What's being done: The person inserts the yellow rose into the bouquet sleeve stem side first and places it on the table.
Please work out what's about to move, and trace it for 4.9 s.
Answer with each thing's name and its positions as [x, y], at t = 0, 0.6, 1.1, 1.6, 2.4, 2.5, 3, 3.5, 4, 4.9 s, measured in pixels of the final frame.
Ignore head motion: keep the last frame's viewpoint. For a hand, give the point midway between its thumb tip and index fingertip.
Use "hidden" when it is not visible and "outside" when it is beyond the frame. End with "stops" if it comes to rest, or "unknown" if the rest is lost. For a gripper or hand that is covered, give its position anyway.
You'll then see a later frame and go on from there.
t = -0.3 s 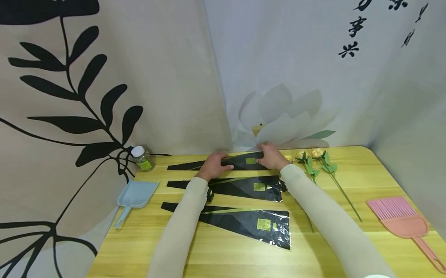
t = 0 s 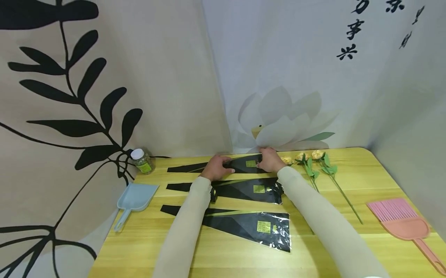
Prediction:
black bouquet sleeve: [233, 164] [236, 166] [237, 165] [238, 165] [214, 166] [217, 166] [220, 166] [220, 166] [224, 166] [226, 166]
left hand: [229, 165] [231, 165] [231, 165] [230, 165] [245, 161] [249, 159] [253, 158] [254, 155] [257, 159] [258, 160]
right hand: [253, 157] [253, 159] [255, 152] [259, 155] [259, 155] [259, 155] [255, 157] [255, 159] [263, 157] [288, 170]

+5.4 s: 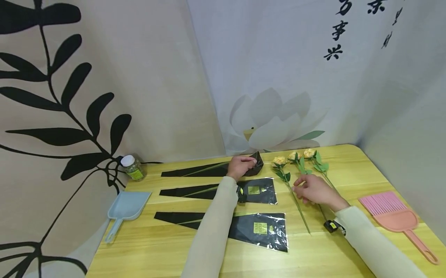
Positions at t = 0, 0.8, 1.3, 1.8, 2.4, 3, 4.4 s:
yellow rose: [288, 184] [287, 182] [292, 166] [296, 152] [289, 137] [284, 140] [282, 147]
right hand: [288, 187] [288, 201] [286, 183] [284, 165] [272, 147] [269, 149] [264, 154]

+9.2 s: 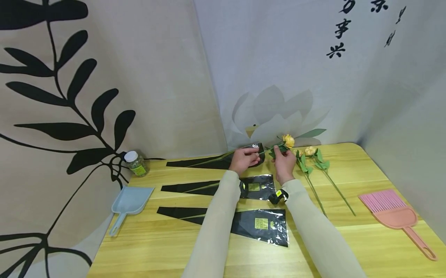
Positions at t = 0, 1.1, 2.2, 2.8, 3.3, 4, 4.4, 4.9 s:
yellow rose: [272, 151] [270, 150] [266, 152] [266, 150] [264, 151] [263, 153] [262, 154] hidden
right hand: [272, 148] [264, 152] [273, 145] [270, 147] [264, 151] [261, 152] [259, 152] [256, 154]

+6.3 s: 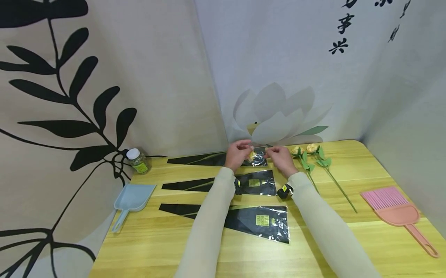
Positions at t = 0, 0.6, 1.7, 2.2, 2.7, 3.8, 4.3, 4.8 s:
black bouquet sleeve: [220, 159] [234, 157] [233, 157] [225, 158] stops
black bouquet sleeve: [242, 184] [242, 184] [242, 184] [242, 184] [237, 188] [235, 188] [238, 189] [220, 186]
left hand: [248, 145] [239, 155] [235, 155] [234, 170] [238, 182] [239, 182] [251, 178] [263, 179]
right hand: [261, 150] [259, 151] [264, 152] [266, 161] [264, 174] [268, 178] [267, 177] [267, 175]

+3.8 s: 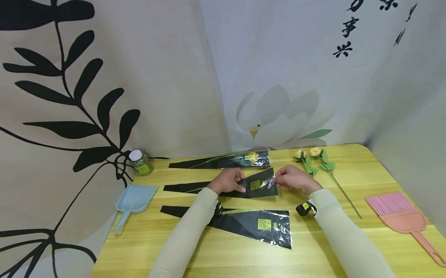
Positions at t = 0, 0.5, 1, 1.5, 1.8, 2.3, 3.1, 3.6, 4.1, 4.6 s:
black bouquet sleeve: [237, 192] [240, 192] [222, 188] [223, 188] [224, 188] [224, 188] [226, 186] [224, 185] stops
left hand: [241, 185] [253, 181] [265, 182] [266, 181] stops
right hand: [270, 182] [270, 180] [270, 178] [269, 180] [267, 182] [270, 180] [273, 184] [286, 179] [304, 176] [311, 185]

